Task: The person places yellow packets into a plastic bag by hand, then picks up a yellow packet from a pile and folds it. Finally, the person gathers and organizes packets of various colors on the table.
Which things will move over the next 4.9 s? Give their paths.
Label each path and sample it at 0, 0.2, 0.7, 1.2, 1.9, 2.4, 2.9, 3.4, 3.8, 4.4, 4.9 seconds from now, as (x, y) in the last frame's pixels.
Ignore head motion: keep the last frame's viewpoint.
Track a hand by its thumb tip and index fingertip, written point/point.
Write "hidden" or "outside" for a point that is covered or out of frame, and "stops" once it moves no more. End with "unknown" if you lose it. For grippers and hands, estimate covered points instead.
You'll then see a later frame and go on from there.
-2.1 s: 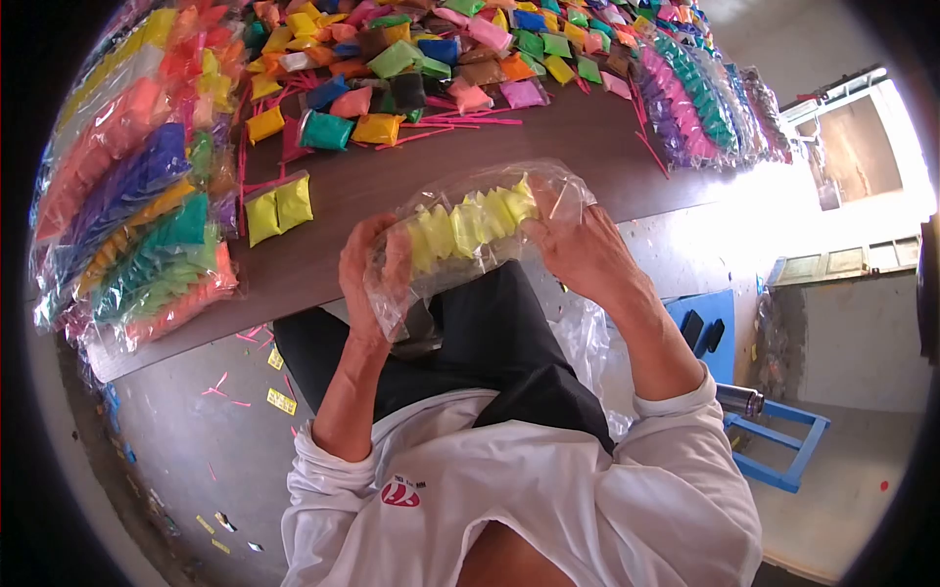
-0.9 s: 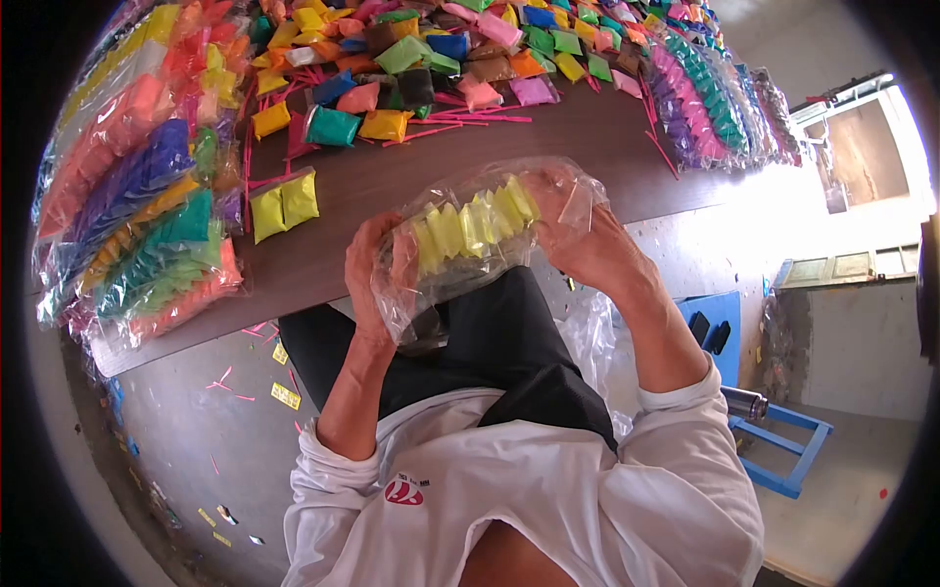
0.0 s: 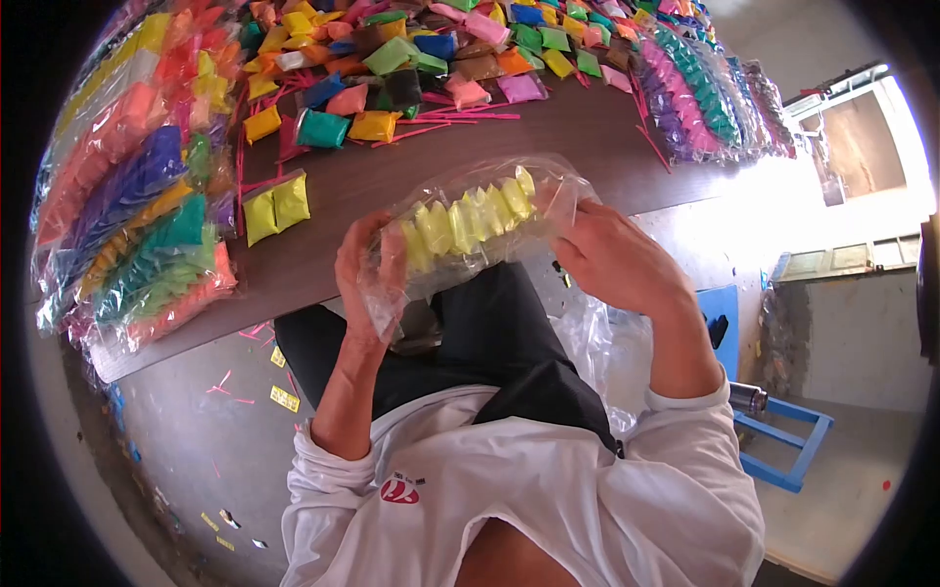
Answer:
clear plastic bag of yellow packets: (467, 229) (469, 228) (460, 227) (443, 235) (426, 253) (461, 229) (469, 226) (475, 225) (478, 218) (472, 223) (471, 225)
small yellow packet: (291, 201) (291, 201) (291, 201) (293, 211) (256, 236) (372, 157) (539, 86) (581, 215) (562, 174) (552, 174) (548, 182)
small yellow packet: (260, 216) (260, 216) (260, 216) (260, 216) (263, 245) (382, 167) (535, 101) (571, 224) (546, 181) (537, 182) hidden
right hand: (565, 242)/(538, 208) (643, 219)/(614, 201) (301, 182)/(309, 166) (299, 204)/(305, 176) (257, 233)/(264, 206) (381, 156)/(365, 137) (557, 93)/(526, 54) (578, 238)/(590, 194) (564, 202)/(581, 161) (555, 199)/(567, 159) (549, 199)/(568, 168)

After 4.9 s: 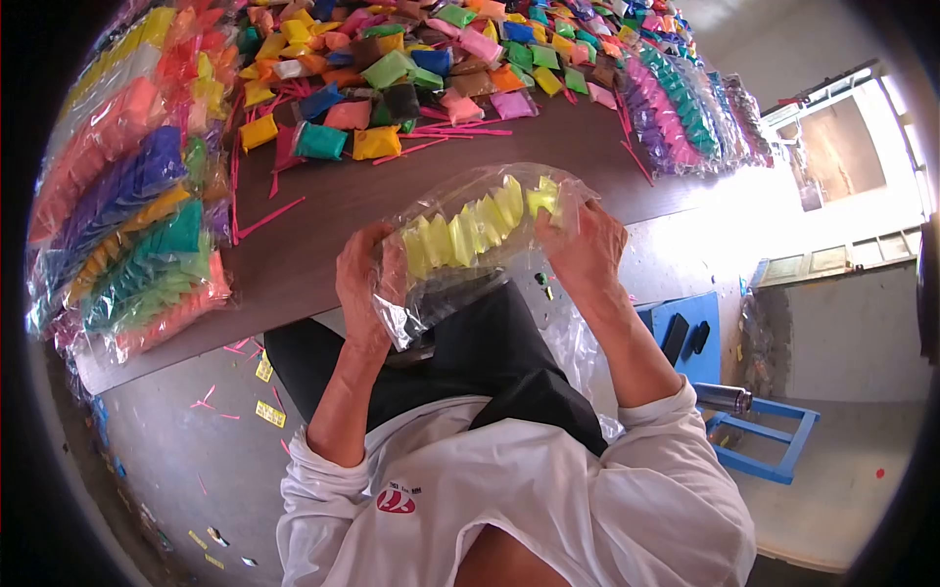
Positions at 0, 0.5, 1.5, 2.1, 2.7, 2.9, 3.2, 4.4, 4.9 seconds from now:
clear plastic bag of yellow packets: (470, 238) (469, 236) (469, 231) (470, 228) (473, 227) (466, 216) (454, 208) (434, 209) (436, 207)
left hand: (394, 246)/(389, 234) (396, 247)/(389, 235) (397, 246)/(388, 235) (396, 244)/(389, 238) (389, 234)/(385, 233) (378, 214)/(380, 224) (365, 193)/(369, 206) (340, 167)/(344, 196) (329, 165)/(331, 197)
right hand: (544, 213)/(562, 183) (546, 215)/(555, 187) (559, 216)/(568, 191) (541, 236)/(553, 200) (591, 238)/(582, 211) (592, 229)/(606, 162) (535, 219)/(543, 155) (525, 189)/(515, 186) (565, 156)/(569, 135)

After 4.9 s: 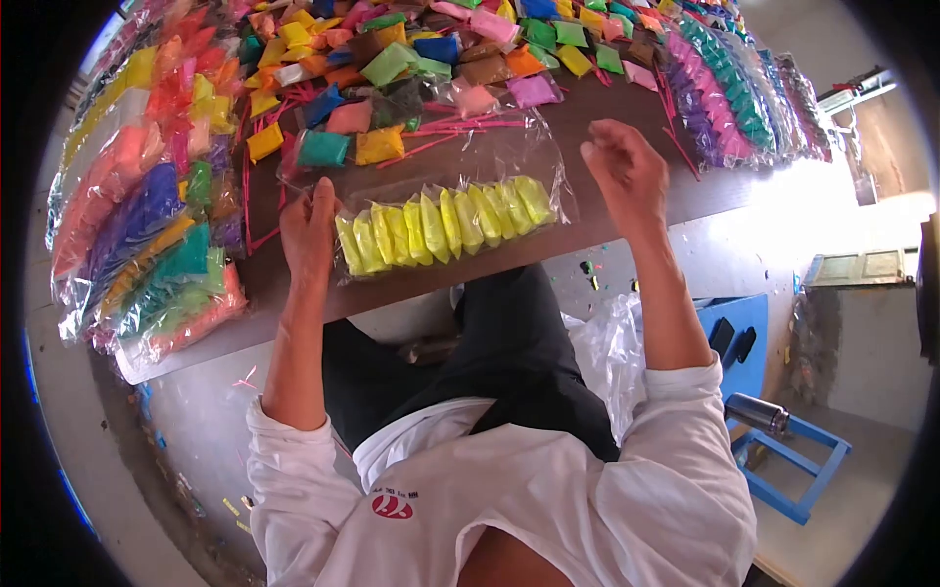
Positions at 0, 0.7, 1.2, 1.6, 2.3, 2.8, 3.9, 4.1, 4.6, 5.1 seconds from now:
clear plastic bag of yellow packets: (444, 213) (443, 206) (428, 210) (451, 194) (436, 211) (436, 219) (443, 214) (451, 217) (457, 212) (465, 213)
left hand: (325, 178)/(334, 208) (328, 186)/(332, 219) (331, 185)/(336, 218) (330, 186)/(337, 217) (322, 187)/(340, 218) (322, 187)/(339, 217) (307, 204)/(324, 219) (322, 224)/(319, 227) (403, 196)/(391, 196) (396, 211)/(385, 220)
right hand: (583, 154)/(590, 128) (523, 147)/(517, 145) (497, 161)/(499, 150) (389, 285)/(365, 240) (397, 259)/(385, 209) (432, 186)/(440, 173) (399, 221)/(422, 214) (402, 220)/(424, 214) (416, 215)/(427, 212) (519, 140)/(502, 116)

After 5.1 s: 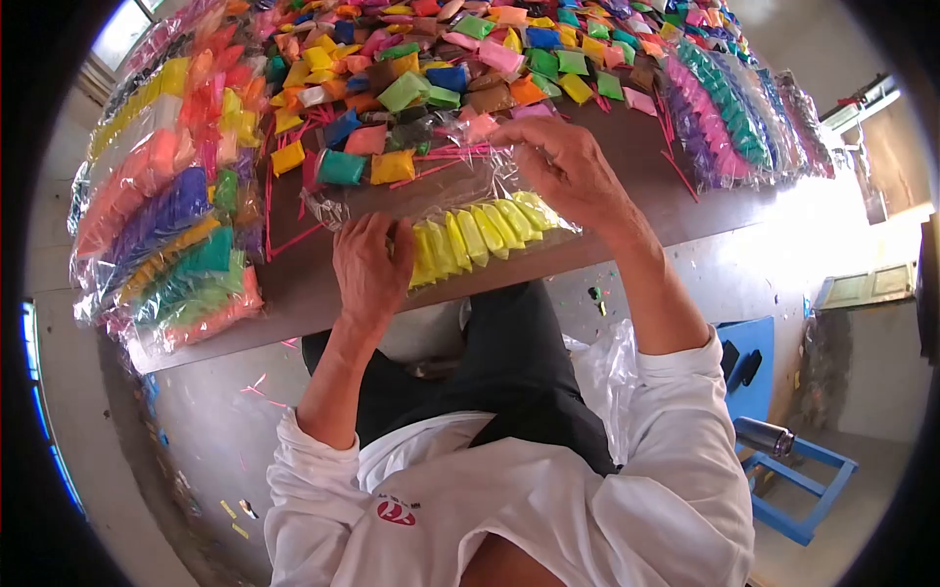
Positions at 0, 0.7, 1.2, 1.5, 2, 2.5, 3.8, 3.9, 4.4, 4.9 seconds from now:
clear plastic bag of yellow packets: (464, 229) (445, 234) (450, 232) (452, 232) (456, 228) (460, 229) (463, 229) (463, 230) stops
left hand: (404, 226)/(393, 234) (404, 226)/(392, 238) (411, 216)/(397, 227) (430, 218)/(420, 220) (437, 222)/(426, 224) (439, 225)/(426, 227) stops
right hand: (512, 163)/(497, 141) (485, 202)/(493, 185) (434, 241)/(440, 221) (462, 207)/(450, 186) (516, 110)/(513, 98) (525, 128)/(521, 103) (536, 109)/(531, 113) (540, 106)/(534, 109) (532, 99)/(532, 99) (447, 129)/(459, 92)

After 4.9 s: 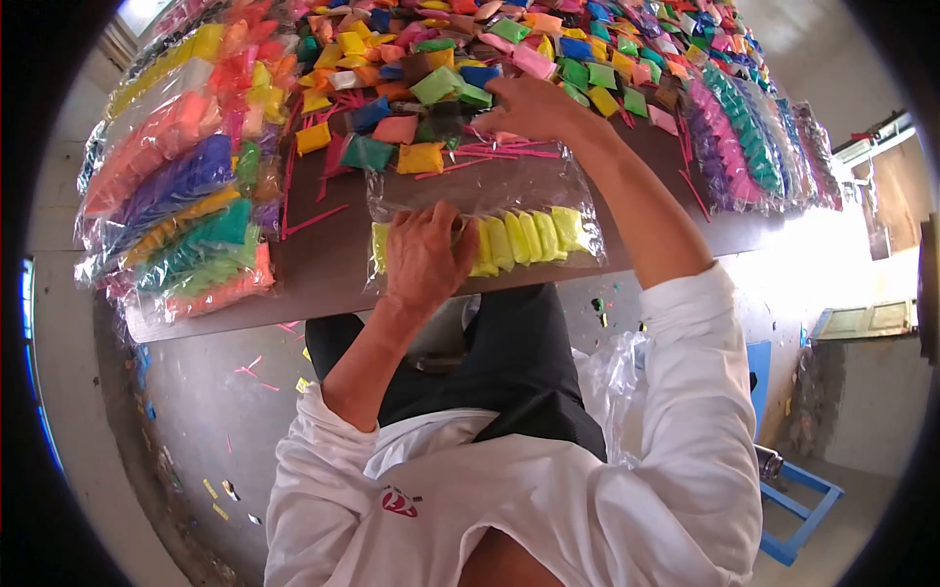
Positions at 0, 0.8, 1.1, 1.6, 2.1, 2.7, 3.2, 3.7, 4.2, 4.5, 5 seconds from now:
left hand: (470, 225)/(453, 226) (468, 226)/(455, 222) (467, 234)/(461, 222) (399, 245)/(388, 235) (346, 223)/(366, 236) (362, 268)/(358, 287) stops
right hand: (480, 126)/(493, 92) (513, 230)/(521, 214) (514, 261)/(512, 254) (510, 265)/(507, 258) (504, 276)/(501, 266) (513, 280)/(520, 263) (597, 218)/(597, 211) (594, 220)/(592, 219) (588, 232)/(597, 206) (586, 249)/(599, 205) (494, 296)/(487, 258)

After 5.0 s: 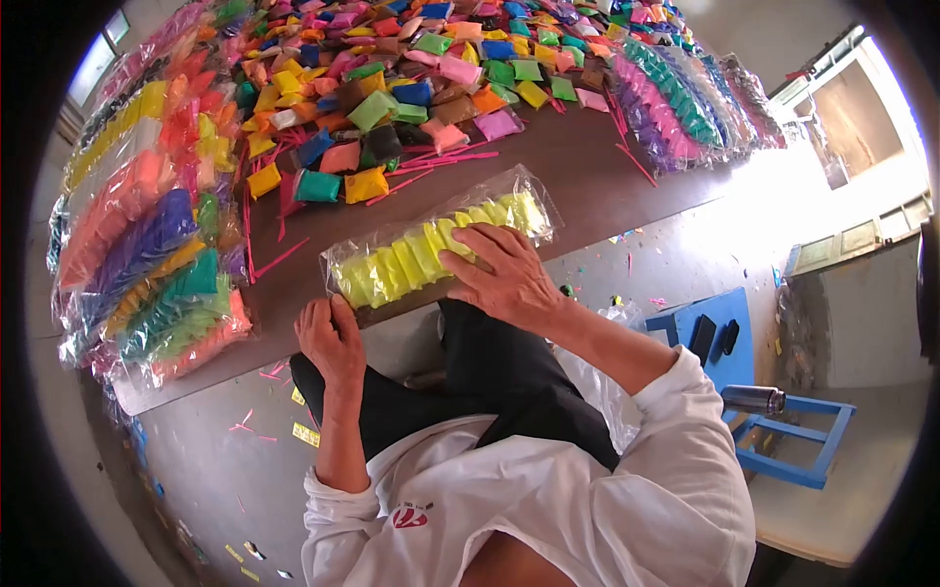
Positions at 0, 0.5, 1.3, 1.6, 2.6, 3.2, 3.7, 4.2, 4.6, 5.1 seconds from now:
clear plastic bag of yellow packets: (438, 247) (443, 232) (582, 169) (728, 134) (762, 92) (743, 93) (736, 76) (733, 81) (744, 86) (744, 86)
left hand: (336, 299)/(336, 314) (322, 303)/(334, 315) (340, 288)/(338, 292) (432, 255)/(418, 269) (516, 201)/(510, 205) (516, 201)/(511, 206) (513, 202)/(507, 208) (516, 203)/(512, 207) (521, 193)/(519, 197) (523, 195)/(514, 203)
right hand: (461, 295)/(447, 260) (467, 247)/(448, 229) (633, 177)/(630, 168) (756, 141)/(750, 147) (773, 83)/(770, 86) (758, 87)/(760, 82) (731, 84)/(743, 70) (733, 91)/(740, 80) (711, 119)/(708, 114) (572, 186)/(575, 167)

